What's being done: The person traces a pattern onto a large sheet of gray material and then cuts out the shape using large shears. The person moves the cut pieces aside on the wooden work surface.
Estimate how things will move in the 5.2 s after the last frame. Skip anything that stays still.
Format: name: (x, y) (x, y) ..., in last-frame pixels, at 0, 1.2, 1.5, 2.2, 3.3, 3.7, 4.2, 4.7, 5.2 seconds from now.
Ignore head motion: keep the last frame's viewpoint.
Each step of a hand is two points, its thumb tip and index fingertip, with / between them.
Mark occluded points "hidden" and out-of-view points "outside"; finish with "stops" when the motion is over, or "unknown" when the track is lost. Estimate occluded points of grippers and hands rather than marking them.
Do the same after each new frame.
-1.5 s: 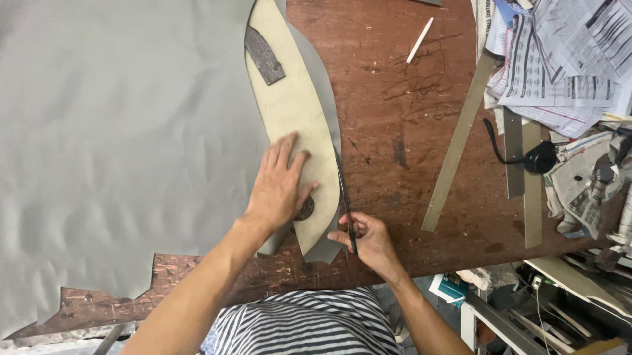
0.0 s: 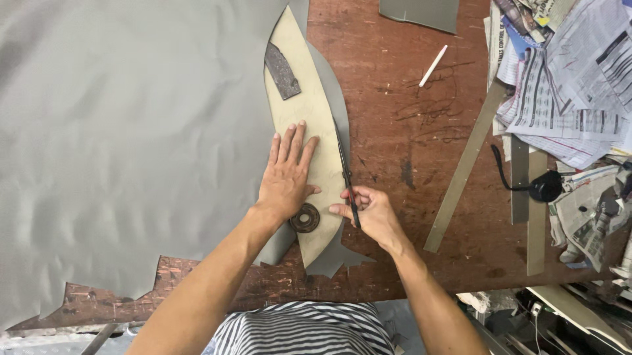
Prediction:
large shears with red and black handles: (350, 187) (340, 157) (332, 139) (325, 124) (319, 100) (318, 96) (312, 83) (309, 70) (348, 104)
left hand: (320, 194)/(313, 136) (289, 73)/(282, 45) (285, 74)/(278, 43) (284, 75)/(275, 39) (284, 75)/(272, 36) (283, 73)/(272, 34) (283, 72)/(270, 32) (284, 74)/(271, 30) (302, 71)/(282, 20)
right hand: (334, 211)/(342, 202) (326, 186)/(334, 175) (321, 174)/(330, 162) (314, 156)/(321, 148) (309, 133)/(317, 128) (308, 130)/(317, 125) (302, 118)/(313, 114) (298, 106)/(309, 101) (336, 144)/(356, 129)

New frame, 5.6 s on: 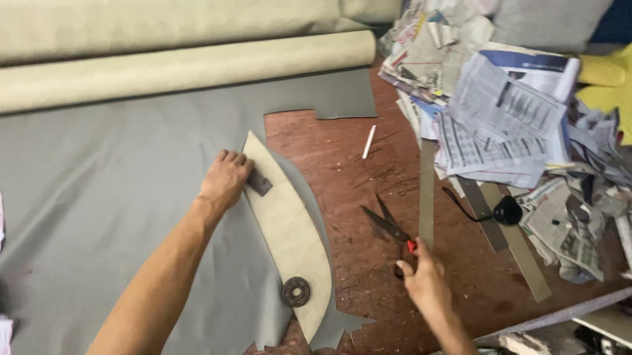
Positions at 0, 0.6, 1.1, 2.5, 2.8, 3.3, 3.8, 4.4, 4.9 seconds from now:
large shears with red and black handles: (398, 235) (386, 227) stops
white marking stick: (369, 142) (369, 142) (369, 142) (354, 294) (318, 291) (305, 300) (316, 295) (316, 280) (224, 317)
round metal bearing weight: (295, 292) (320, 284) (373, 252) stops
flat dark metal weight: (257, 180) (319, 193) (343, 193) stops
curved beige and gray fabric piece: (290, 233) (290, 233) (282, 224) (243, 227) (233, 236) stops
left hand: (242, 179)/(247, 164) (300, 197)/(315, 179) (336, 291)/(321, 276) (241, 297)/(229, 285) (300, 313)/(288, 263) (296, 321)/(288, 261) (298, 322)/(281, 259) (255, 299)/(243, 255) (206, 321)/(215, 253)
right hand: (393, 264)/(411, 242) (318, 288)/(321, 266) (368, 161)/(376, 148) (344, 296)/(337, 298) (307, 301)/(305, 291) (297, 310)/(295, 302) (304, 303)/(302, 298) (304, 285)/(302, 273) (213, 315)/(211, 306)

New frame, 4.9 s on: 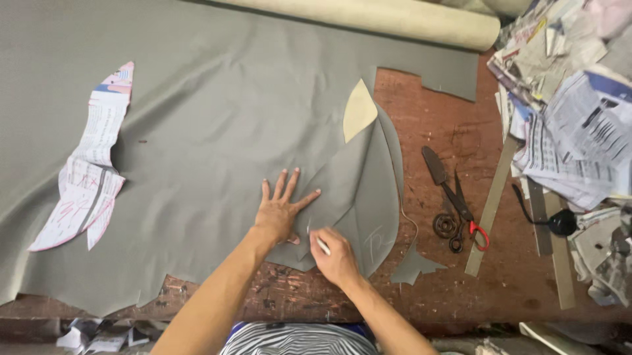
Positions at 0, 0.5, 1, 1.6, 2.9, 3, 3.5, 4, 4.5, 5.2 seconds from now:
white marking stick: (321, 244) (296, 241) (324, 234) (438, 214) stops
curved beige and gray fabric piece: (336, 177) (336, 177) (336, 177) (349, 188) (286, 148) (277, 150) (275, 156) (271, 158) stops
curved beige and gray fabric piece: (377, 189) (377, 189) (377, 189) (384, 209) (329, 174) (326, 165) (320, 172) stops
left hand: (295, 246)/(319, 189) (292, 245)/(317, 190) (293, 244)/(319, 188) (328, 211)/(323, 173) (299, 183)/(303, 151) (294, 196)/(295, 165) (306, 213)/(307, 177) (314, 223)/(317, 184) (310, 223)/(312, 182) (286, 225)/(284, 176)
right hand: (311, 238)/(311, 231) (307, 236)/(305, 226) (332, 231)/(332, 224) (394, 230)/(423, 226) (311, 208)/(319, 189) (311, 205)/(321, 183) (367, 235)/(388, 219) (334, 254)/(371, 235) (333, 252)/(368, 234) (330, 255)/(367, 238)

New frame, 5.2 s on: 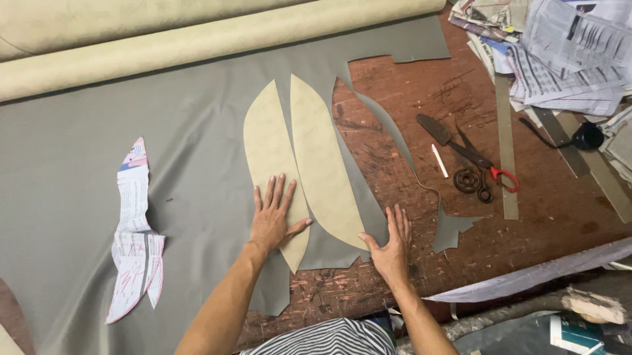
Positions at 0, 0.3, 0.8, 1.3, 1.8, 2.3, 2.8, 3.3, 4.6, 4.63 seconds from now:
curved beige and gray fabric piece: (274, 171) (273, 171) (271, 167) (273, 167) (272, 168) (275, 167) (270, 169) (266, 182) stops
left hand: (311, 222)/(292, 180) (317, 220)/(298, 179) (316, 216)/(294, 176) (308, 219)/(290, 177) (304, 212)/(291, 178) (311, 210)/(301, 179) (318, 212)/(314, 183) (277, 218)/(297, 195) (285, 248)/(274, 224) (283, 245)/(272, 224)
right hand: (361, 236)/(389, 207) (363, 236)/(389, 208) (366, 234)/(391, 207) (364, 235)/(389, 207) (364, 236)/(388, 209) (365, 236)/(390, 209) (371, 235)/(393, 206) (375, 236)/(393, 207) (374, 231)/(388, 206) (375, 230)/(388, 206)

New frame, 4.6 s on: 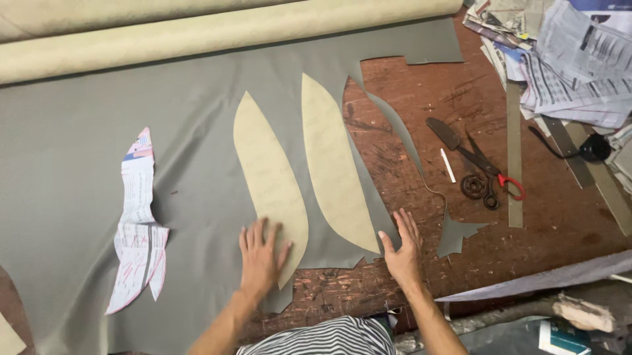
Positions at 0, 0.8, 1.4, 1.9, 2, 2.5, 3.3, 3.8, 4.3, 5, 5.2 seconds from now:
flat dark metal weight: (442, 133) (442, 133) (442, 133) (442, 133) (442, 133) (442, 133) (458, 184) (456, 177) (307, 140) (325, 172) (335, 196)
curved beige and gray fabric piece: (271, 185) (287, 181) (283, 179) (278, 170) (272, 181) stops
left hand: (287, 246)/(277, 223) (293, 234)/(283, 183) (325, 222)/(312, 177) (336, 225)/(321, 177) (335, 226)/(321, 178) (333, 223)/(315, 178) (329, 227)/(310, 182) (329, 229)/(308, 182) stops
right hand: (380, 235)/(394, 212) (348, 246)/(351, 221) (377, 243)/(399, 219) (421, 199)/(441, 179) (448, 174)/(468, 157) (471, 154)/(484, 140) (456, 195)/(469, 179) (443, 188)/(459, 169) (309, 154)/(315, 131) (322, 183)/(336, 170) (330, 206)/(345, 193)

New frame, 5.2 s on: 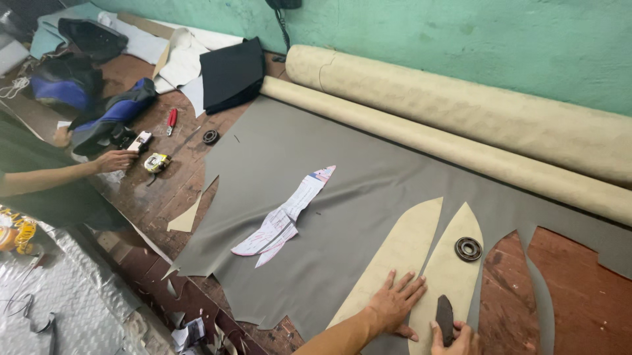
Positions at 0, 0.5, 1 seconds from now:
flat dark metal weight: (444, 319) (439, 315) (427, 315)
curved beige and gray fabric piece: (393, 260) (384, 266) (372, 265)
left hand: (415, 343)/(425, 285) (374, 347)/(367, 301) outside/(226, 333)
right hand: (432, 322)/(456, 325) (440, 335)/(464, 326) (398, 344)/(416, 325)

